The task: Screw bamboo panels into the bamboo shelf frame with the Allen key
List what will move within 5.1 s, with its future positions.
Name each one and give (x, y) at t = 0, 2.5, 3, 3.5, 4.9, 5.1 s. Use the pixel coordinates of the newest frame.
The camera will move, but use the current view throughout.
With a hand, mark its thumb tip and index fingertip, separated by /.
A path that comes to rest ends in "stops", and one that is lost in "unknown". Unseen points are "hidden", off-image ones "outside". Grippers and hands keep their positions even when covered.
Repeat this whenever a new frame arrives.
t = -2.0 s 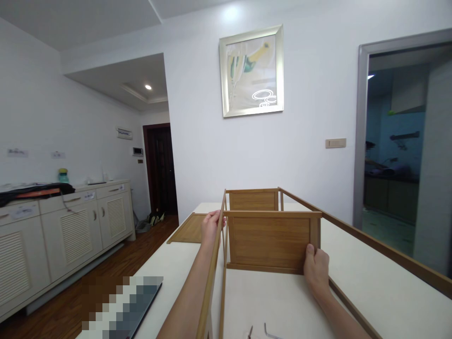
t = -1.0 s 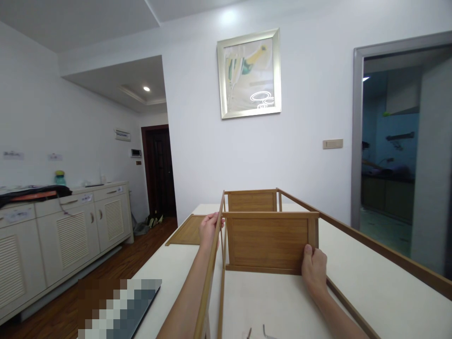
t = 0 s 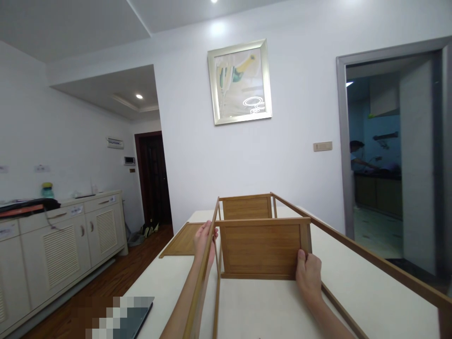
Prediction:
right hand: (302, 251)/(303, 259) (298, 250)/(297, 253) (298, 250)/(299, 258) (297, 249)/(297, 257) (255, 234)/(256, 223) (233, 226)/(234, 214)

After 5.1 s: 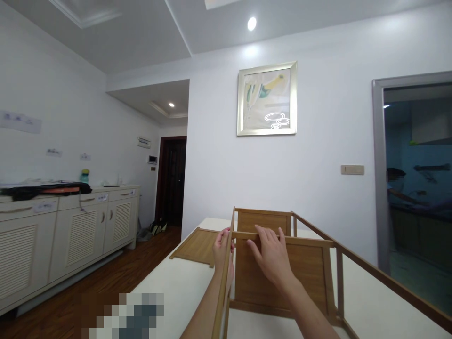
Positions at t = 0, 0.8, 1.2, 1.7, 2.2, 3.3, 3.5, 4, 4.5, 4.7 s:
right hand: (253, 240)/(256, 228) (252, 240)/(256, 237) (257, 234)/(257, 238) (258, 235)/(257, 238) (258, 242)/(256, 231) (247, 302)/(242, 304) (247, 302)/(242, 305) (247, 302)/(242, 305) (247, 302)/(241, 302) (247, 297)/(239, 287)

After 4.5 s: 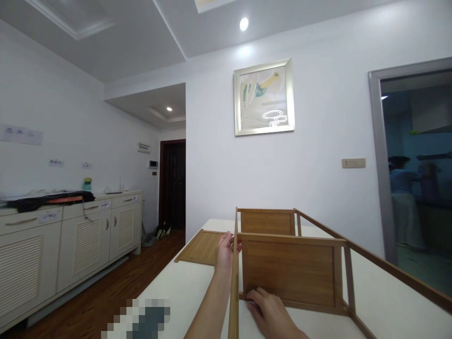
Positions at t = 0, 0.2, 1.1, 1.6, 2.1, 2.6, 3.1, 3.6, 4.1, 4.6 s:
right hand: (253, 302)/(247, 302) (253, 297)/(244, 287) (254, 299)/(242, 276) stops

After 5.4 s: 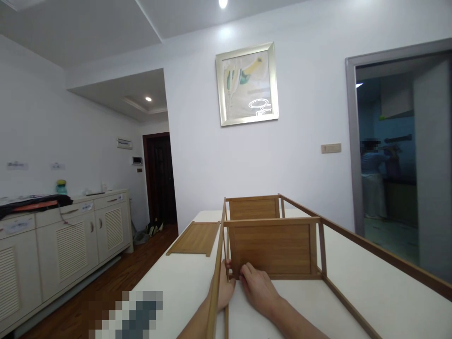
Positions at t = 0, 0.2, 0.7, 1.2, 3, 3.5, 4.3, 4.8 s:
small metal screw: hidden hidden hidden hidden (274, 286) outside (350, 223) (326, 220)
right hand: (246, 275)/(243, 276) (246, 275)/(244, 276) (246, 279)/(244, 279) (271, 284)/(269, 288) (277, 284)/(269, 284) outside (350, 218)/(346, 215) (331, 213)/(329, 212)

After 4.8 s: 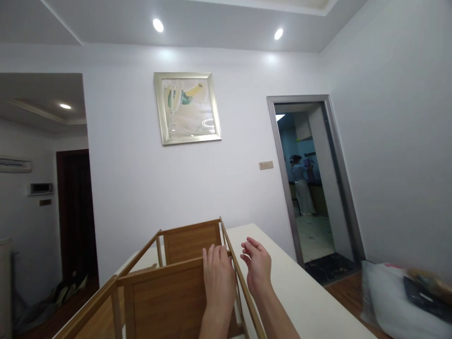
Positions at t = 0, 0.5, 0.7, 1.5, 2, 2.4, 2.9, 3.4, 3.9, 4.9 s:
bamboo shelf panel: (179, 302) (182, 290) (183, 287) (181, 291) (179, 291) stops
small metal screw: (244, 250) (238, 250) (239, 250) (235, 248) stops
right hand: (246, 242)/(248, 238) (241, 242)/(242, 242) (241, 241)/(242, 242) (234, 245)/(235, 245) (233, 245)/(235, 245) (235, 247)/(237, 247) (233, 247)/(235, 248) (234, 246)/(234, 247) (233, 243)/(233, 251) (233, 241)/(235, 252)

